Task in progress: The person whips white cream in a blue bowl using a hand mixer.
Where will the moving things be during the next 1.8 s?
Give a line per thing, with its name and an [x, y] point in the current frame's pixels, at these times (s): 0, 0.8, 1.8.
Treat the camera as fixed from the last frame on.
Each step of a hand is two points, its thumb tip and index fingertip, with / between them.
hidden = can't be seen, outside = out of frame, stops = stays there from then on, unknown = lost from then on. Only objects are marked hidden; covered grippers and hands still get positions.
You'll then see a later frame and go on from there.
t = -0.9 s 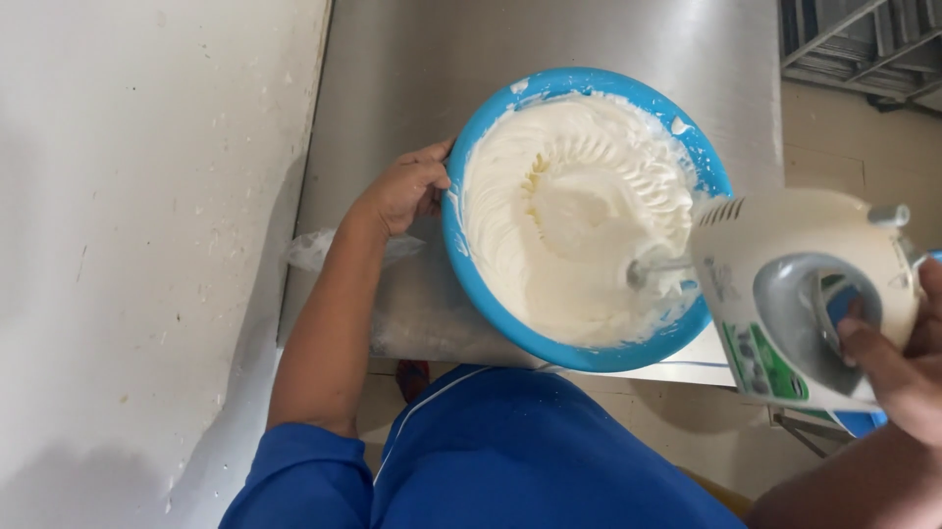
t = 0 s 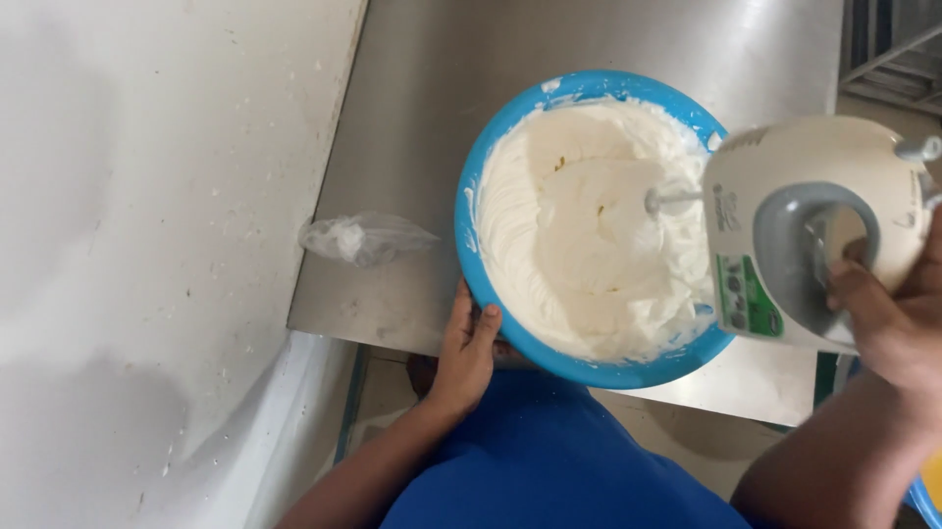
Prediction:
blue plastic mixing bowl: [603, 229] [570, 258] [584, 233]
white electric hand mixer: [812, 232] [811, 274] [825, 366]
left hand: [492, 304]/[470, 259] [437, 194]/[443, 202] [469, 131]/[475, 93]
right hand: [842, 263]/[859, 266] [856, 319]/[864, 337] [885, 417]/[883, 386]

